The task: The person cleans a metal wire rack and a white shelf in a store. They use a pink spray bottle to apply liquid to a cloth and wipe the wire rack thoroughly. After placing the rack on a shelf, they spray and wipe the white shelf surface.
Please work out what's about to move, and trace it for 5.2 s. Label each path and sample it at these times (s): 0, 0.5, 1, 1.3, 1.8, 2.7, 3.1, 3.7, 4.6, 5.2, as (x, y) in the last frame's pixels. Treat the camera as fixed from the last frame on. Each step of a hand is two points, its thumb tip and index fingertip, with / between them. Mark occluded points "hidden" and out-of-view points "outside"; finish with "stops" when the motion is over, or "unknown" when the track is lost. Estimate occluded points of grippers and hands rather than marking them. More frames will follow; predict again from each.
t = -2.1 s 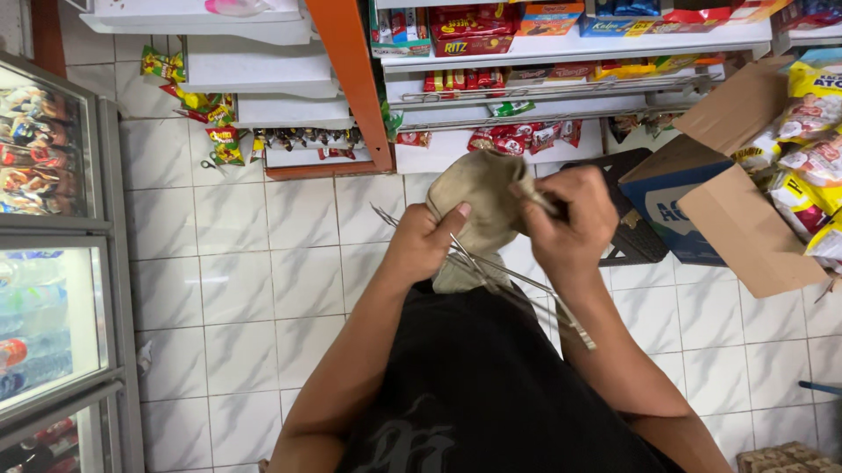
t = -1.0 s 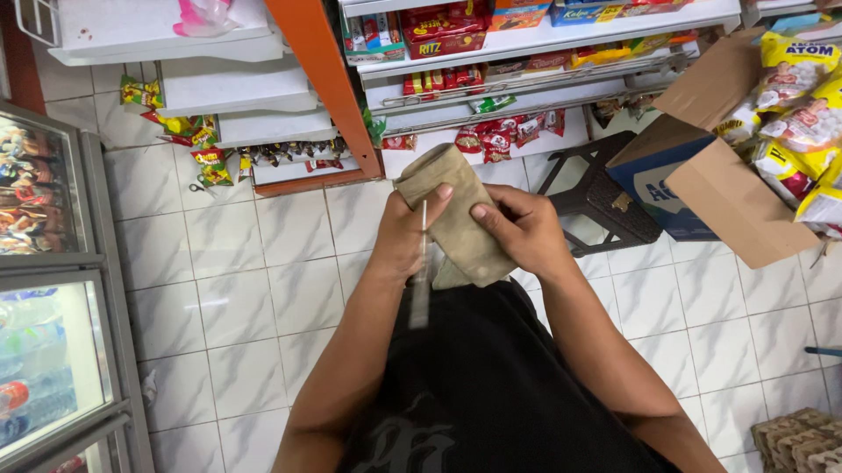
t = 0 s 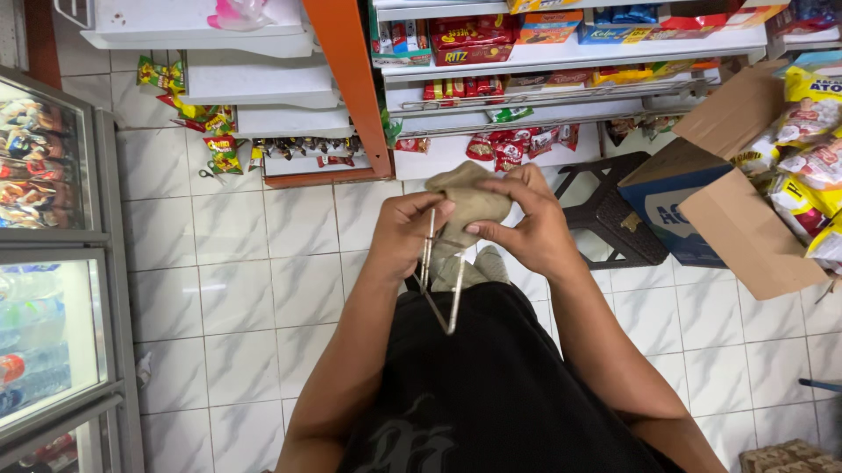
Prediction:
beige cloth: (468, 204) (502, 179) (459, 216) (445, 214) (475, 149) (592, 191) (821, 207) outside outside outside
metal wire rack: (439, 263) (401, 213) (430, 173) (425, 167) (451, 209) (536, 188) (688, 210) (828, 251) outside outside
left hand: (446, 206)/(456, 205) (408, 256)/(422, 204) (425, 212)/(402, 128) (411, 212)/(430, 134) (425, 185)/(465, 141) (536, 179)/(562, 143) (789, 245)/(752, 149) outside outside outside
right hand: (472, 231)/(481, 183) (516, 187)/(533, 166) (450, 270)/(459, 191) (427, 262)/(451, 190) (459, 174)/(491, 147) (618, 195)/(620, 179) outside outside outside outside

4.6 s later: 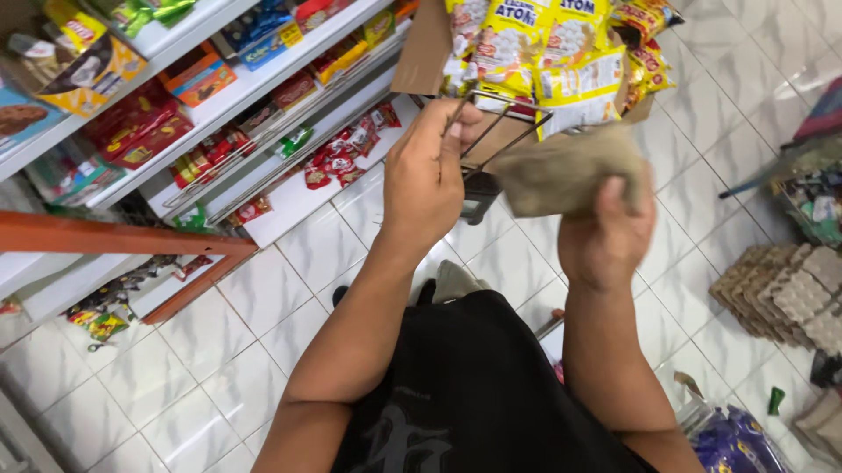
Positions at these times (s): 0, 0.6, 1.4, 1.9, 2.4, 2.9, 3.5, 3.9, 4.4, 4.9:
beige cloth: (568, 173) (455, 170) (511, 163) (437, 198) (461, 173) (478, 176) (461, 162) (465, 171) (483, 156) (469, 164)
metal wire rack: (471, 151) (429, 143) (379, 183) (436, 170) (464, 148) (472, 147) (448, 149) (444, 140) (477, 141) (444, 135)
left hand: (458, 119)/(470, 107) (410, 183)/(455, 72) (171, 68)/(326, 30) (292, 69)/(421, 37) (447, 173)/(451, 147) (453, 164)/(478, 154) (421, 156)/(459, 141) (420, 163)/(452, 142) (453, 162)/(479, 144) (447, 129)/(468, 105)
right hand: (612, 180)/(606, 145) (455, 223)/(468, 184) (519, 196)/(534, 174) (427, 206)/(468, 139) (482, 160)/(498, 143) (509, 133)/(517, 155) (491, 174)/(514, 157) (500, 179)/(523, 175) (471, 163)/(548, 105) (439, 191)/(497, 116)

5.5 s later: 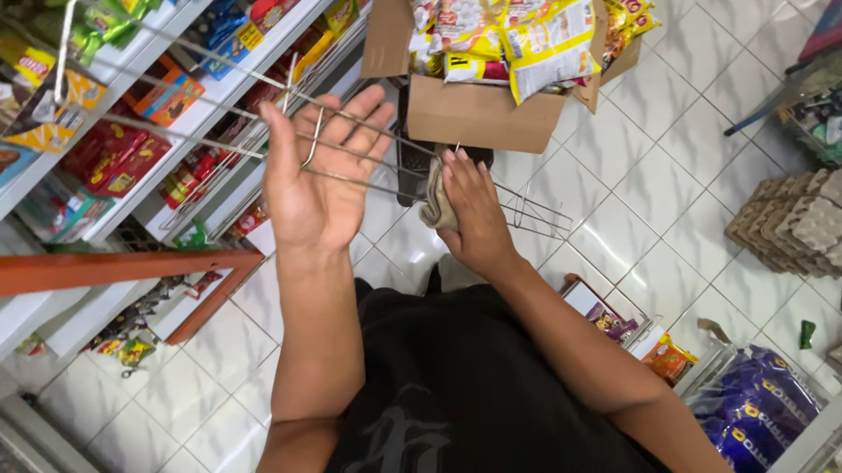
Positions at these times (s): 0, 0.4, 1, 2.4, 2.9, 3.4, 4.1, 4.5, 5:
beige cloth: (437, 197) (478, 204) (460, 188) (329, 281) (333, 281) (355, 277) (292, 240) (323, 134) (355, 122)
metal wire rack: (355, 151) (391, 161) (357, 192) (219, 329) (128, 452) outside (252, 303) (339, 180) (282, 57)
left hand: (261, 109)/(337, 100) (285, 118)/(352, 110) (267, 180)/(313, 182) (243, 290)/(263, 280) (57, 472)/(96, 441) outside (283, 281)/(289, 272) (367, 238)/(360, 224) (305, 80)/(261, 47)
right hand: (439, 227)/(441, 166) (473, 218)/(490, 176) (467, 201)/(464, 168) (361, 279)/(318, 256) (362, 280)/(323, 263) (378, 283)/(348, 263) (298, 271)/(273, 203) (324, 140)/(317, 118) (355, 127)/(353, 129)

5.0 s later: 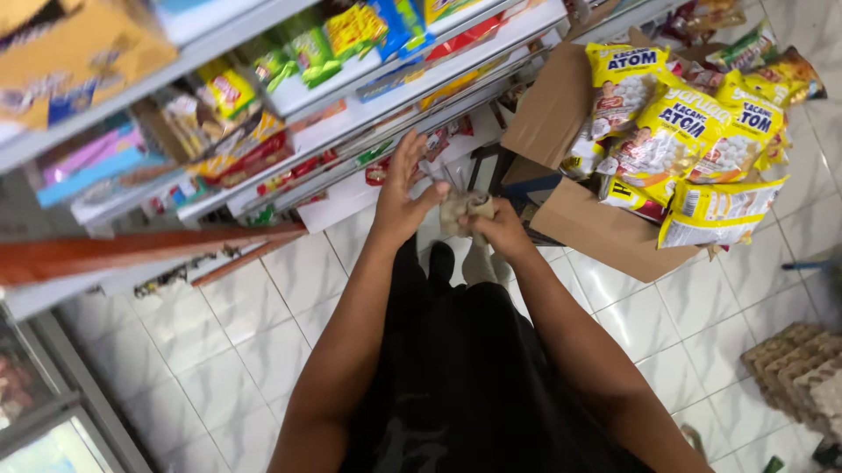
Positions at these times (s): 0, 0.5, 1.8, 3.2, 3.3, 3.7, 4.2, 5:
beige cloth: (464, 213) (484, 191) (524, 182) (551, 138) (538, 137) (528, 145) (530, 150) (629, 238)
metal wire rack: (443, 177) (443, 129) (427, 95) (454, 73) (454, 73) (454, 73) hidden hidden
left hand: (446, 186)/(413, 133) (449, 137)/(450, 135) (419, 101)/(406, 90) (530, 175)/(549, 132) (531, 167)/(540, 117) (493, 135)/(501, 126) (517, 160)/(524, 136) (617, 208)/(632, 199)
right hand: (464, 219)/(460, 216) (479, 196)/(479, 194) (521, 186)/(520, 179) (541, 156)/(566, 133) (550, 150)/(557, 134) (570, 152)/(566, 137) (533, 173)/(542, 157) (632, 260)/(667, 255)

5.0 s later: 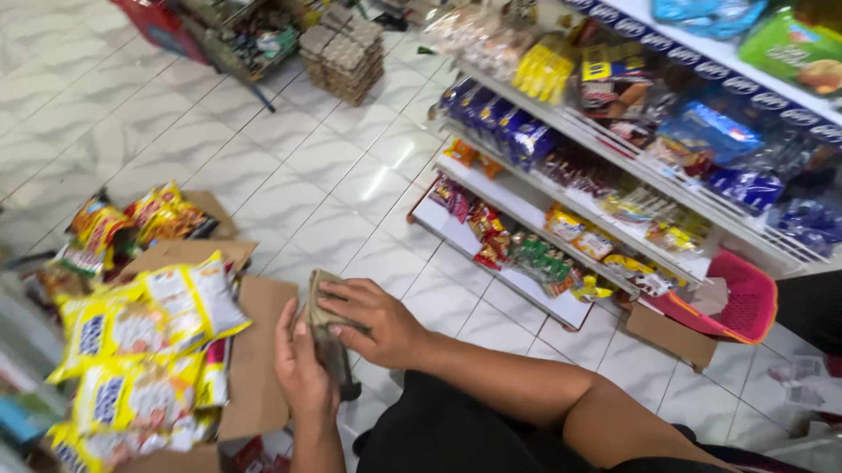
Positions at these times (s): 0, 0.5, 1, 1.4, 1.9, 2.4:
beige cloth: (324, 315) (415, 270) (471, 283) (438, 267) (402, 286) (359, 375)
left hand: (303, 326)/(295, 303) (393, 286)/(386, 252) (471, 289)/(478, 261) (451, 277)/(446, 248) (412, 289)/(408, 265) (354, 408)/(349, 393)
right hand: (335, 331)/(322, 301) (432, 269)/(446, 228) (481, 267)/(478, 243) (457, 267)/(463, 248) (422, 288)/(414, 273) (360, 362)/(351, 357)

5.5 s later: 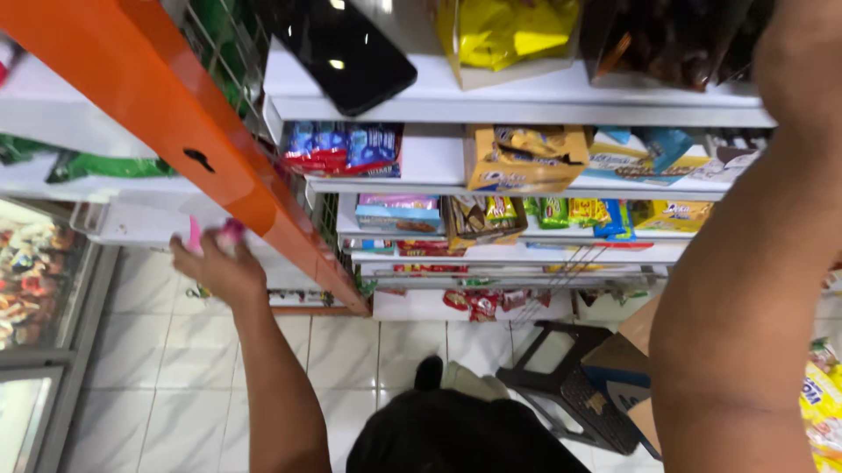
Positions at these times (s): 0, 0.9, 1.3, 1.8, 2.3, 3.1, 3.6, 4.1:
pink spray bottle: (221, 235) (204, 345) (432, 323) outside outside (582, 107) (483, 97) outside
left hand: (241, 237)/(218, 233) (170, 341)/(75, 343) (403, 293)/(377, 268) outside outside outside outside outside
right hand: (760, 15)/outside outside outside outside unknown

